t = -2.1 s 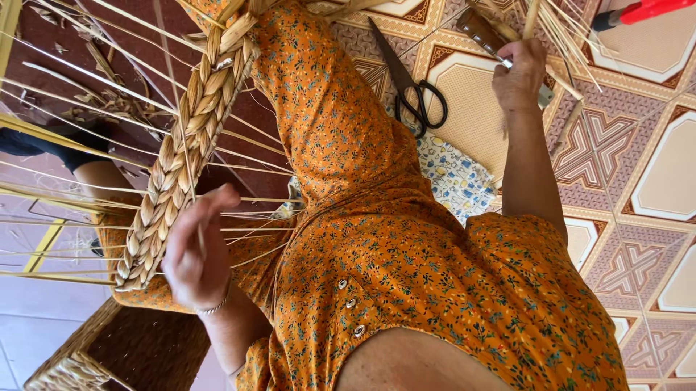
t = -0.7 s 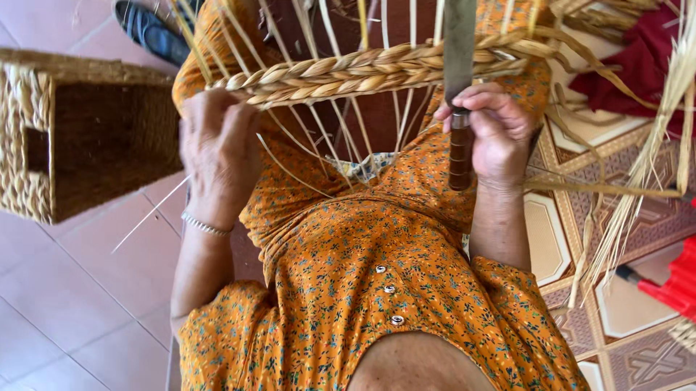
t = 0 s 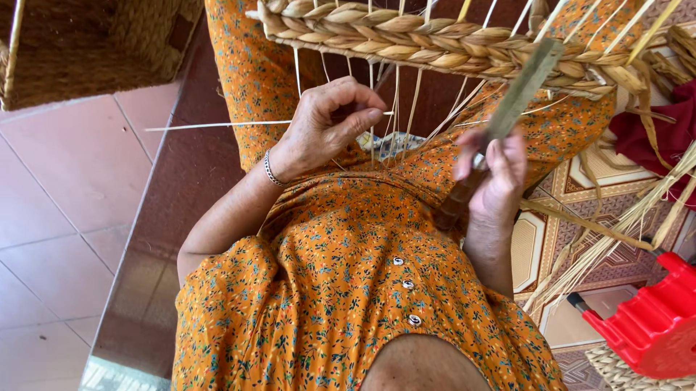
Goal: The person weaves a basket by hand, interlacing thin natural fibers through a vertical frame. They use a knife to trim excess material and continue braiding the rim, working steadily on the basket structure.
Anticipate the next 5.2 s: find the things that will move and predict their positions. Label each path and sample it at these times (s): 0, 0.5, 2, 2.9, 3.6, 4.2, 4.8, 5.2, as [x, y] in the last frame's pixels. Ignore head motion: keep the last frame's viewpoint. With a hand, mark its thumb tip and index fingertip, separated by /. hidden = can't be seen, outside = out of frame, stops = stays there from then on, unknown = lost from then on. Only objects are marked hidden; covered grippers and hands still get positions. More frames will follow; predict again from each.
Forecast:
knife with wooden handle: [495, 136] [426, 132] [407, 151] [408, 153] [426, 144] [417, 151] [403, 150] [401, 152]
thin pale splitting strip: [266, 123] [276, 123] [270, 122] [290, 131] [347, 129] [365, 134] [381, 136] [417, 147]
left hand: [377, 115]/[375, 112] [381, 122]/[377, 117] [378, 137]/[372, 135] [370, 147]/[359, 144] [350, 131]/[338, 132] [375, 142]/[362, 142] [363, 133]/[343, 133] [376, 138]/[357, 131]
right hand: [499, 141]/[490, 120] [452, 124]/[402, 114] [426, 164]/[387, 137] [431, 160]/[381, 136] [445, 149]/[393, 124] [432, 160]/[387, 131] [424, 155]/[383, 123] [420, 155]/[384, 131]

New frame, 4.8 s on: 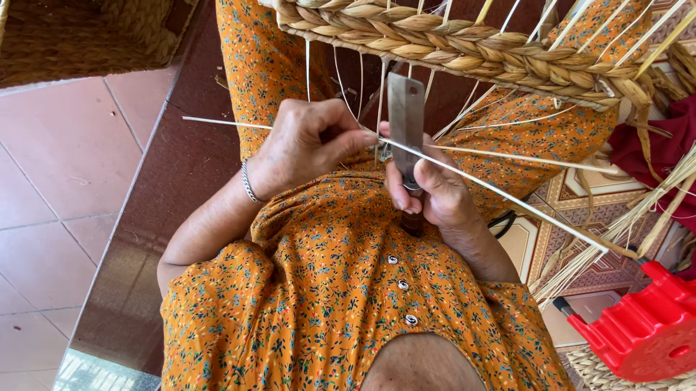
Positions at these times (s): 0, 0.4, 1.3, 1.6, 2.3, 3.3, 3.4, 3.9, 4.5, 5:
knife with wooden handle: [408, 155] [404, 156] [419, 151] [393, 156] [397, 156] [397, 149] [394, 167] [380, 163] [621, 253] [579, 249]
thin pale splitting strip: [386, 140] [422, 153] [456, 156] [475, 197] [504, 219] [539, 178] [531, 172] [513, 27] [672, 204] [628, 211]
left hand: [368, 136]/[346, 134] [381, 141]/[361, 134] [348, 131]/[337, 129] [372, 140]/[358, 138] [371, 143]/[357, 141] [385, 136]/[382, 79] [397, 149]/[423, 103] [480, 47]/[472, 59] [606, 200]/[605, 201] [633, 207]/[631, 208]
right hand: [430, 162]/[387, 126] [425, 161]/[389, 134] [434, 157]/[392, 124] [416, 160]/[377, 131] [422, 159]/[378, 134] [413, 141]/[392, 142] [401, 146]/[387, 158] [381, 156]/[357, 150] [600, 226]/[619, 220] [545, 242]/[585, 258]

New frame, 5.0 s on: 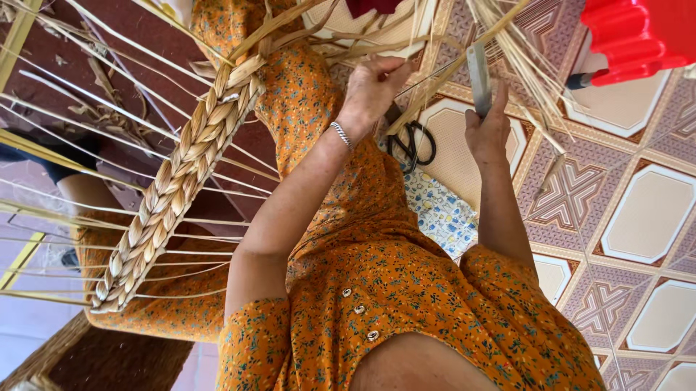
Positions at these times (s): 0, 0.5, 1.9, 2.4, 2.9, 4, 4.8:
knife with wooden handle: [481, 96] [442, 128] stops
basket frame with braided rim: [183, 174] [183, 174] [183, 174] [214, 161] [215, 157] [162, 208] [162, 208]
thin pale splitting strip: [419, 71] [377, 98] [365, 150] [338, 145] [339, 143] [330, 133] [330, 133]
dried water hyacinth strand: hidden hidden hidden hidden hidden [166, 62] [228, 91]
left hand: [414, 68]/[419, 65] [374, 111]/[379, 104] unknown
right hand: [470, 112]/[509, 80] [394, 69]/[382, 63] [340, 122]/[325, 99] [282, 115]/[265, 98] [280, 109]/[267, 93] [258, 61]/[255, 53] [336, 5]/outside

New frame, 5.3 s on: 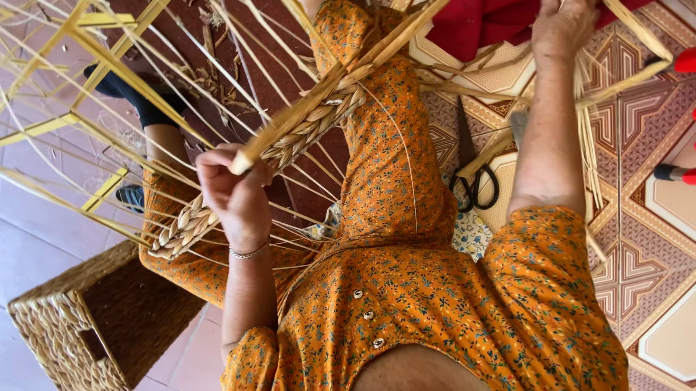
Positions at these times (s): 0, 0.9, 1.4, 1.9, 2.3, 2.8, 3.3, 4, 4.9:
basket frame with braided rim: [272, 152] [253, 173] [226, 192] [236, 184] [237, 179] [234, 175] [233, 178] [236, 171] [236, 170]
thin pale splitting strip: [400, 136] [400, 136] [400, 136] [400, 136] [400, 136] [395, 148] [395, 139] [385, 146] [385, 146]
bundle of thin pale strips: [581, 103] [528, 82] stops
dried water hyacinth strand: [332, 81] [249, 169] [188, 232] [216, 220] [224, 224] [224, 224] [224, 224] [224, 224] [208, 140]
left hand: [254, 164]/[236, 157] [188, 240]/[220, 219] [313, 84]/[314, 78] [330, 73]/[313, 81] [316, 71]/[310, 71] [306, 74]/[295, 76] [305, 85]/[294, 70] [151, 181]/[165, 180] [212, 178]/[206, 170]
right hand: outside [347, 56]/[348, 49] [335, 56]/[327, 61] [335, 43]/[327, 71] [334, 64]/[328, 65] [332, 53]/[334, 49] [335, 51]/[338, 45] [334, 54]/[333, 45] [319, 86]/[314, 76]

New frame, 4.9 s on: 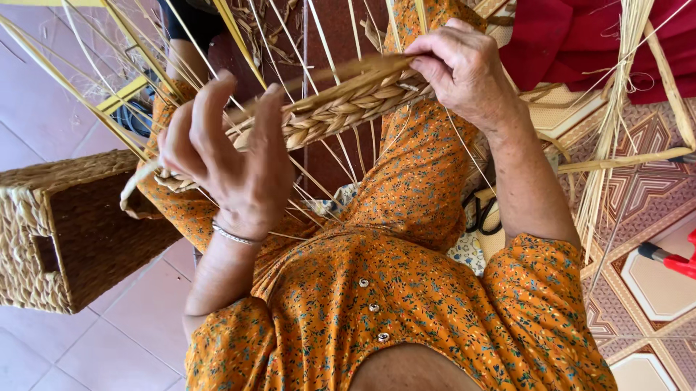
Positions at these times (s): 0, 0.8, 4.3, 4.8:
basket frame with braided rim: [299, 122] [279, 134] [307, 127] [307, 127]
dried water hyacinth strand: [310, 78] [258, 64] [295, 99] [295, 99]
left hand: [289, 121]/[291, 110] [339, 77]/[380, 90] [258, 154]/[205, 107] [279, 138]/[275, 127]
right hand: [410, 60]/[413, 48] [403, 37]/[407, 34] outside [680, 31]/[671, 29]

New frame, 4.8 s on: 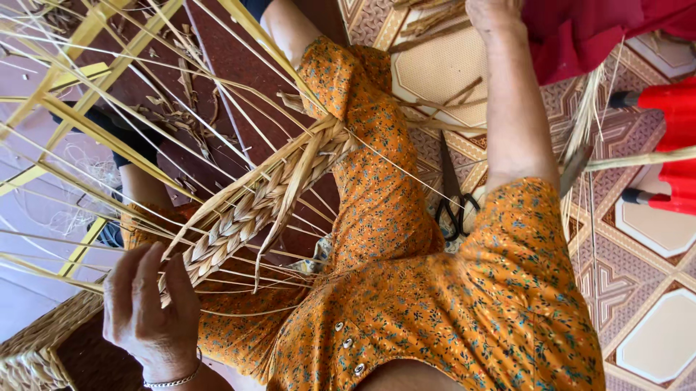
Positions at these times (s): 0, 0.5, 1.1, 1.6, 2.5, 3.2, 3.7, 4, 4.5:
basket frame with braided rim: [252, 206] [252, 206] [252, 206] [249, 204] [242, 213] [229, 219] [238, 224] [226, 235] [228, 239]
dried water hyacinth strand: hidden [417, 10] [155, 324] [13, 387] [121, 310] [121, 329] [140, 329] [143, 376] [152, 374]
left hand: [169, 256]/[159, 250] [231, 237]/[221, 226] outside [80, 311]/[60, 312] [278, 154]/[268, 144] [239, 153]/[225, 136] [225, 170]/[238, 172] [240, 201]/[204, 174] [245, 210]/[236, 212]
right hand: [507, 5]/[499, 7] [437, 24]/[450, 25] [282, 202]/[275, 193] [277, 122]/[278, 119] [270, 120]/[271, 116] [266, 143]/[259, 136] [260, 139]/[256, 136] [259, 149]/[258, 149] [248, 145]/[262, 146]

